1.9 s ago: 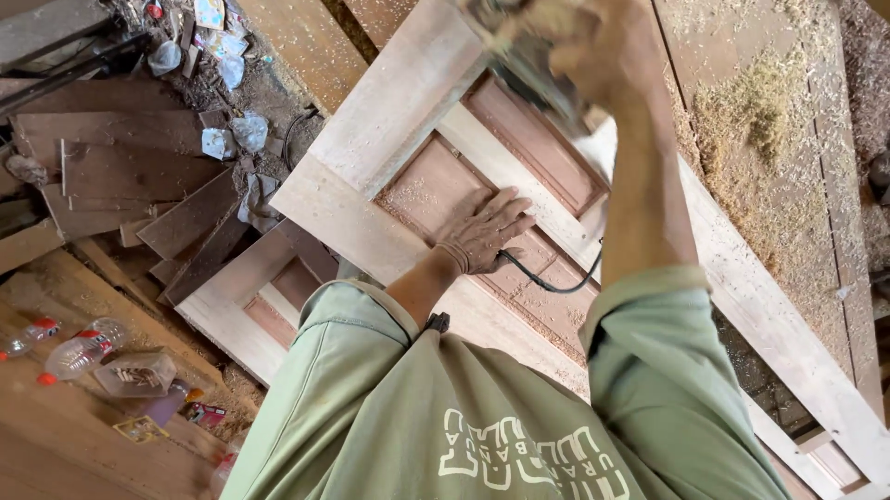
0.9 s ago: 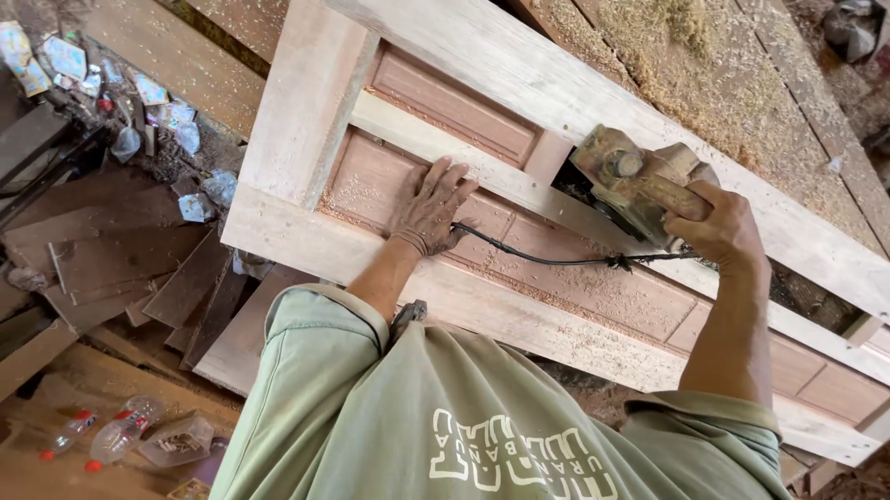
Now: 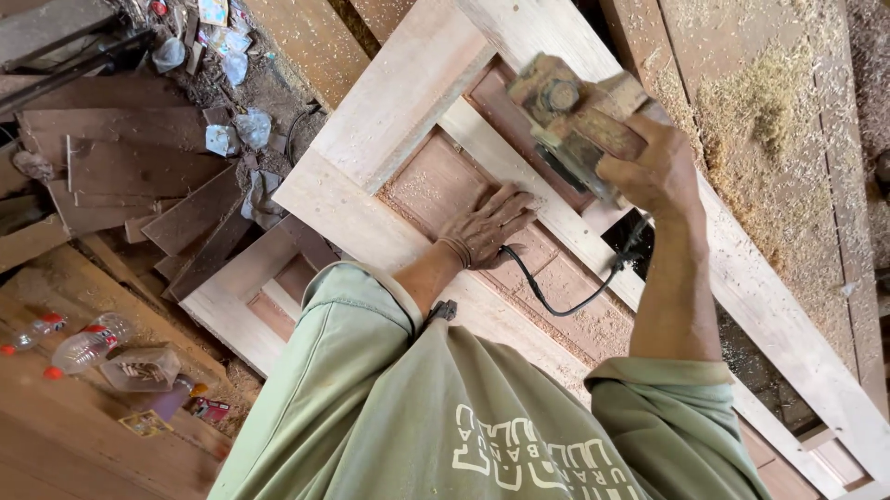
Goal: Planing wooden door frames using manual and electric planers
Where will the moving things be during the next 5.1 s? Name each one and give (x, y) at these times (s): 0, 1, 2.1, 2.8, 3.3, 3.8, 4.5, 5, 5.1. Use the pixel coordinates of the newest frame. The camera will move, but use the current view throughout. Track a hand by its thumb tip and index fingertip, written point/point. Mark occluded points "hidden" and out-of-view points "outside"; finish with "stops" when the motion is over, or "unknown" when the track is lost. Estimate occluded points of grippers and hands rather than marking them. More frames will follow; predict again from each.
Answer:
electric hand planer: (584, 128) (661, 248) (549, 443) (465, 417) (450, 405) (505, 381) (637, 305) (654, 201) (659, 168)
left hand: (526, 250)/(537, 213) (519, 250)/(528, 211) (491, 92)/(504, 32) (456, 79)/(476, 15) (439, 71)/(452, 5) (428, 61)/(429, 1) (431, 68)/(429, 7) stops
right hand: (598, 167)/(609, 147) (677, 260)/(684, 264) (560, 463)/(581, 481) (474, 441)/(495, 451) (451, 430)/(473, 435) (515, 394)/(535, 398) (648, 316)/(659, 316) (659, 232)/(675, 220) (667, 204)/(684, 182)

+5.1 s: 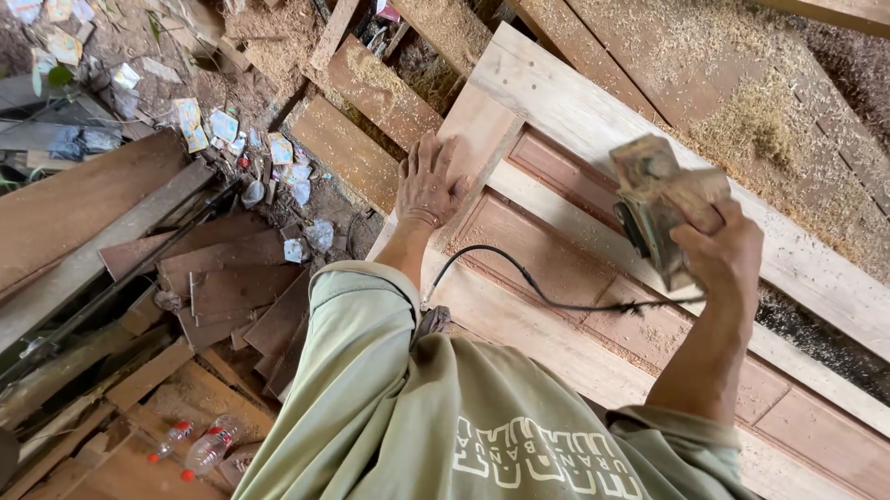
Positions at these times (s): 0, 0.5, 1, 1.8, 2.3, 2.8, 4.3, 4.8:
electric hand planer: (667, 208) (592, 113) (517, 58) (509, 67) (614, 169) (569, 136) (659, 391) (613, 461)
left hand: (464, 173)/(452, 133) (467, 184)/(455, 139) (470, 184)/(457, 136) (468, 173)/(452, 135) (468, 184)/(446, 135) (469, 183)/(446, 135) (453, 174)/(435, 130) (486, 216)/(502, 172)
right hand: (683, 236)/(694, 215) (617, 148)/(624, 125) (541, 80)/(552, 63) (539, 82)/(543, 77) (641, 206)/(651, 186) (590, 169)/(596, 154) (667, 422)/(689, 417) unknown

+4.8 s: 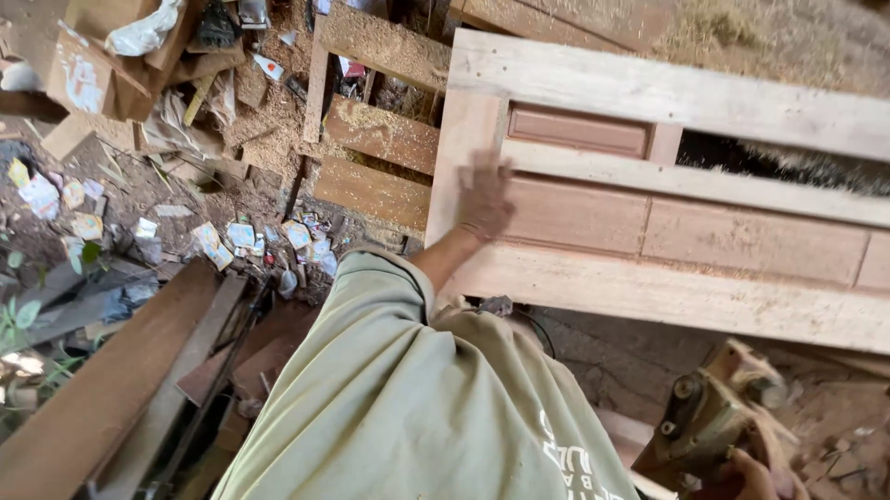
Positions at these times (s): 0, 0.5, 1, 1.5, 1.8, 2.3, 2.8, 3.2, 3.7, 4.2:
electric hand planer: (742, 350) (730, 455) (648, 406) (554, 323) (484, 283) (449, 267) (447, 236) (445, 183) (437, 128) (446, 262)
black power cord: (535, 326) (535, 326) (535, 326) (439, 359) (374, 324) (343, 306) (327, 289) (348, 284) (379, 222) (345, 299)
left hand: (512, 203)/(509, 158) (528, 409)/(553, 406) (500, 387)/(533, 353) (381, 327)/(375, 326) (328, 277)/(311, 288) (320, 259)/(324, 252) (316, 260)/(320, 254) (311, 260)/(312, 254) (320, 262)/(316, 258) (316, 262)/(314, 261)

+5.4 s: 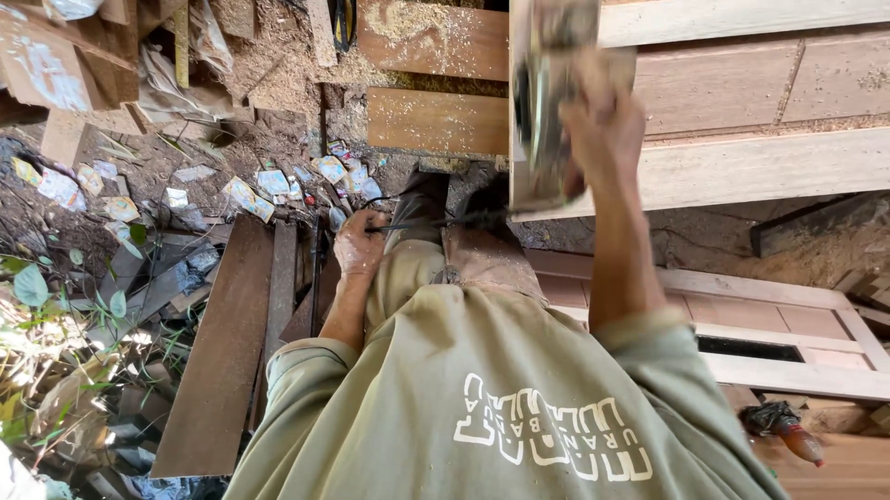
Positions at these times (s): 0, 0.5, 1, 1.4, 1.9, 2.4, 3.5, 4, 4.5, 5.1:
electric hand planer: (563, 97) (571, 152) (570, 29) (589, 173) (595, 108) (588, 17) (713, 373) (677, 424) (700, 426) (866, 407)
black power cord: (438, 222) (444, 236) (477, 158) (460, 244) (460, 226) (480, 168) (526, 263) (641, 285) (709, 288) (842, 244)
left hand: (381, 216)/(376, 216) (392, 213)/(386, 210) (409, 206)/(401, 202) (406, 218)/(400, 213) (410, 211)/(402, 206) (411, 198)/(403, 194) (533, 252)/(510, 239) (668, 270)/(657, 261) (748, 275)/(736, 257) (868, 219)/(867, 215)
right hand: (553, 122)/(573, 116) (555, 181)/(575, 182) outside (567, 205)/(593, 207) (575, 138)/(601, 136) outside (727, 381)/(723, 379) (694, 436)/(697, 432) (715, 431)/(710, 434) outside/(882, 392)

